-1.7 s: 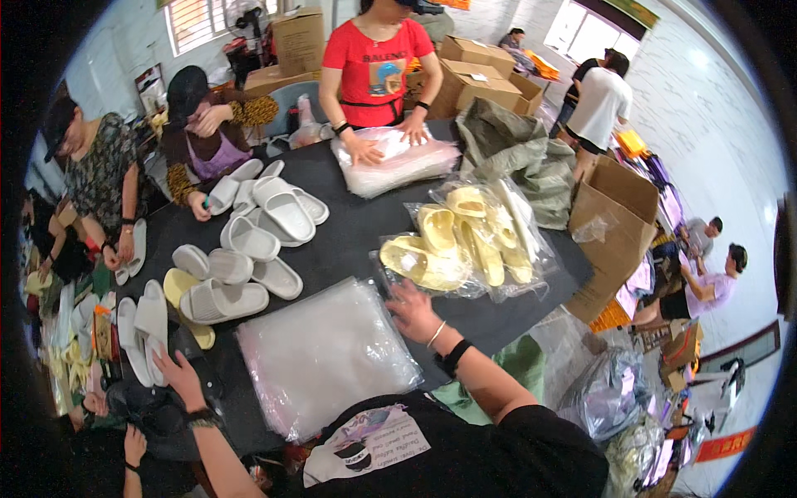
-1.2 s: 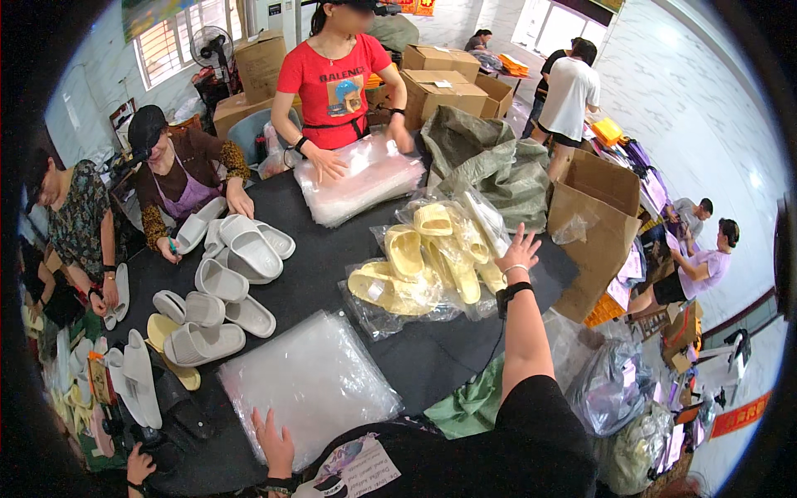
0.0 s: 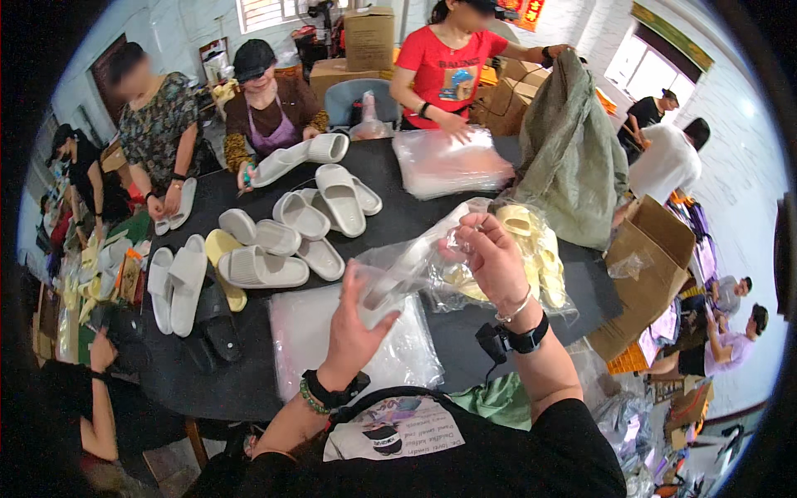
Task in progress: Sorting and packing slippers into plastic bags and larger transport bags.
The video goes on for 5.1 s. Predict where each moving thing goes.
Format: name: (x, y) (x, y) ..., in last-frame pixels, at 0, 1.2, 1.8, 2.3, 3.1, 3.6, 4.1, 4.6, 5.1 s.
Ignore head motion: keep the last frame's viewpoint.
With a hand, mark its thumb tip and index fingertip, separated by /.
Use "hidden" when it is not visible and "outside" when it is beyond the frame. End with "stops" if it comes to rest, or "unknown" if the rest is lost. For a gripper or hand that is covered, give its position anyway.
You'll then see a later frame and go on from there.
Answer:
pair of white ribbed slippers: (413, 261) (367, 357) (360, 359) (359, 348) (353, 348) (349, 350) (356, 349) (356, 352) (364, 346)
clear plastic bag: (411, 261) (360, 358) (356, 359) (349, 349) (350, 348) (341, 352) (349, 351) (348, 354) (354, 349)
left hand: (398, 323)/(357, 264) (305, 336)/(288, 331) (302, 345)/(302, 348) (280, 346)/(283, 349) (304, 376)/(306, 372) (268, 309)/(291, 323) (277, 305)/(285, 305) (301, 369)/(313, 361) (318, 363)/(330, 332)
right hand: (469, 231)/(464, 222) (419, 338)/(429, 347) (415, 342)/(426, 340) (410, 333)/(416, 335) (405, 296)/(407, 299) (396, 334)/(393, 286) (418, 372)/(399, 314) (421, 374)/(406, 315) (420, 371)/(406, 312)

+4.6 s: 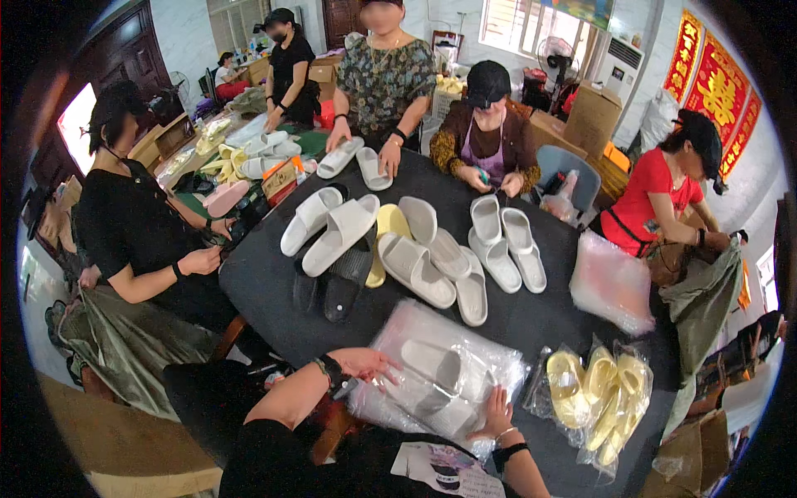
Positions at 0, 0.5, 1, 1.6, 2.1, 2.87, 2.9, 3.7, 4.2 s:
pair of white ribbed slippers: (433, 386) (443, 386) (453, 384) (318, 315) (416, 378) (401, 250) (401, 250) (401, 250) hidden
clear plastic bag: (431, 386) (439, 386) (455, 386) (435, 384) hidden hidden hidden hidden hidden
left hand: (387, 371)/(400, 371) (404, 376)/(436, 362) (451, 389)/(456, 386) (326, 322)/(327, 308) (410, 382)/(423, 371) (418, 325)/(423, 307) (438, 352)/(448, 337) (461, 488)/(463, 488) (451, 474)/(453, 472)
right hand: (468, 441)/(497, 388) (469, 437)/(498, 385) (473, 438)/(503, 388) (470, 438)/(493, 386) (450, 443)/(471, 405) (472, 464)/(480, 457) (477, 474)/(485, 468) outside outside

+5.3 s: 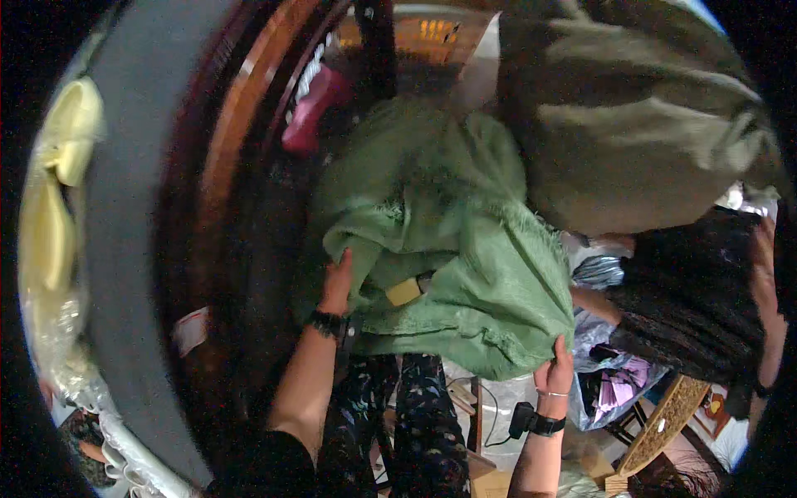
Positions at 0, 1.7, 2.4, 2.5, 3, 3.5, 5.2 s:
green woven sack: (442, 249) outside outside outside outside (439, 492) (218, 439)
left hand: (351, 257)/(336, 258) (374, 214)/(384, 176) (205, 225)/(228, 234) (202, 191)/(224, 196) (294, 233)/(304, 236) (319, 111)/(358, 26) (203, 354)/(236, 325)
right hand: (562, 337)/(553, 325) (574, 361)/(565, 351) (575, 348)/(569, 333) (588, 352)/(578, 341) (596, 367)/(594, 343) (656, 352)/(653, 337) (645, 286)/(637, 256)

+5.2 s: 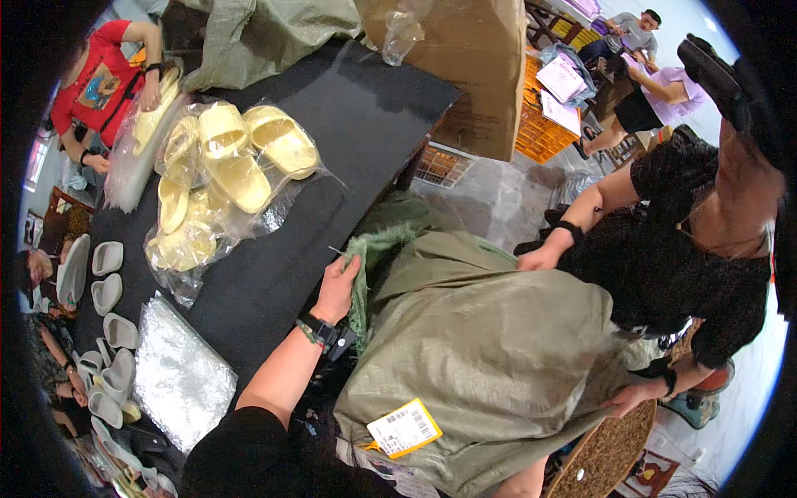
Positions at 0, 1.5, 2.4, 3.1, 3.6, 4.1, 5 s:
stack of clear plastic bags: (182, 371) (182, 371) (182, 371) (182, 371) (182, 371) (182, 371) (161, 428)
green woven sack: (386, 255) (398, 325) (401, 387) (464, 315) (433, 313) (410, 307) hidden
left hand: (349, 260)/(357, 259) (337, 329)/(354, 315) (269, 333)/(285, 311) (301, 323)/(312, 296) (338, 278)/(362, 253) (277, 341)/(291, 331) (215, 416)/(235, 407)
right hand: (513, 308)/(513, 296) (538, 379)/(534, 366) (553, 395)/(553, 372) (540, 367)/(535, 344) (513, 275)/(506, 271) (480, 260)/(486, 243) (231, 333)/(235, 296)

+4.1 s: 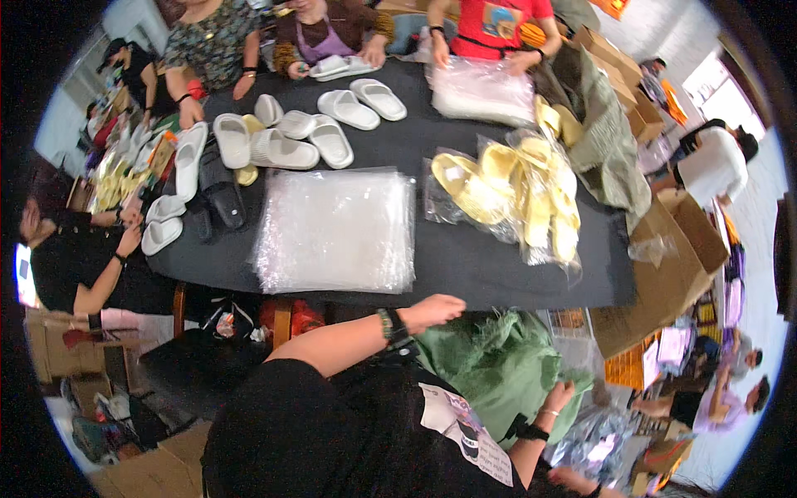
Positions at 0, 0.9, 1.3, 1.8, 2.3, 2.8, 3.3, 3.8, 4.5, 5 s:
stack of clear plastic bags: (336, 232) (319, 235) (303, 233) (281, 255) (125, 332) (100, 390) (82, 383) (87, 376) (102, 385) (104, 365)
left hand: (464, 305)/(464, 308) (317, 274)/(327, 287) (312, 282)/(321, 281) (278, 287)/(285, 278) (136, 350)/(133, 341) (110, 407)/(100, 403) (90, 395)/(84, 396) (93, 384)/(86, 386) (114, 408)/(111, 410) (107, 414)/(111, 410)
right hand: (561, 382)/(570, 378) (399, 255)/(427, 243) (388, 258)/(393, 261) (351, 272)/(347, 257) (333, 302)/(333, 300) (397, 291)/(395, 287) (404, 287)/(405, 283) (404, 286)/(409, 284) (412, 271)/(413, 270) (405, 276)/(410, 277)

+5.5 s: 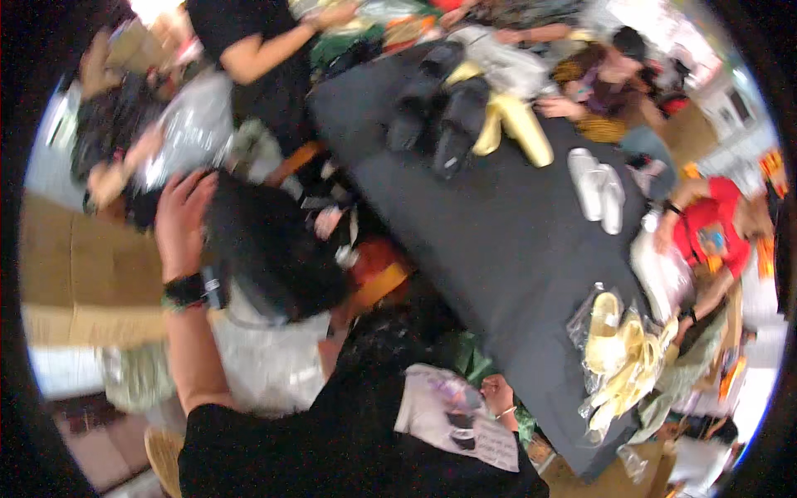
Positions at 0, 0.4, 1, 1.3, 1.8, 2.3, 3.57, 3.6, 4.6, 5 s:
bagged pair of yellow slippers: hidden hidden hidden (620, 349) (620, 349) (620, 349) (620, 349) (620, 349) (607, 333) (553, 297)
left hand: (176, 189)/(183, 174) (315, 362)/(306, 345) (370, 390)/(368, 388) (381, 319)/(384, 322) (421, 246)/(420, 251) (446, 268)/(446, 271) (459, 311)/(461, 300) (460, 312)/(463, 301) (537, 310)/(534, 304) (536, 231)/(533, 250)
right hand: (486, 382)/(485, 380) (486, 427)/(486, 425) (503, 453)/(504, 445) (413, 495)/(417, 488) (312, 415)/(296, 402) (478, 494)/outside (586, 392)/(608, 396) (590, 389)/(615, 394) (602, 352)/(606, 349) (520, 316)/(535, 293)

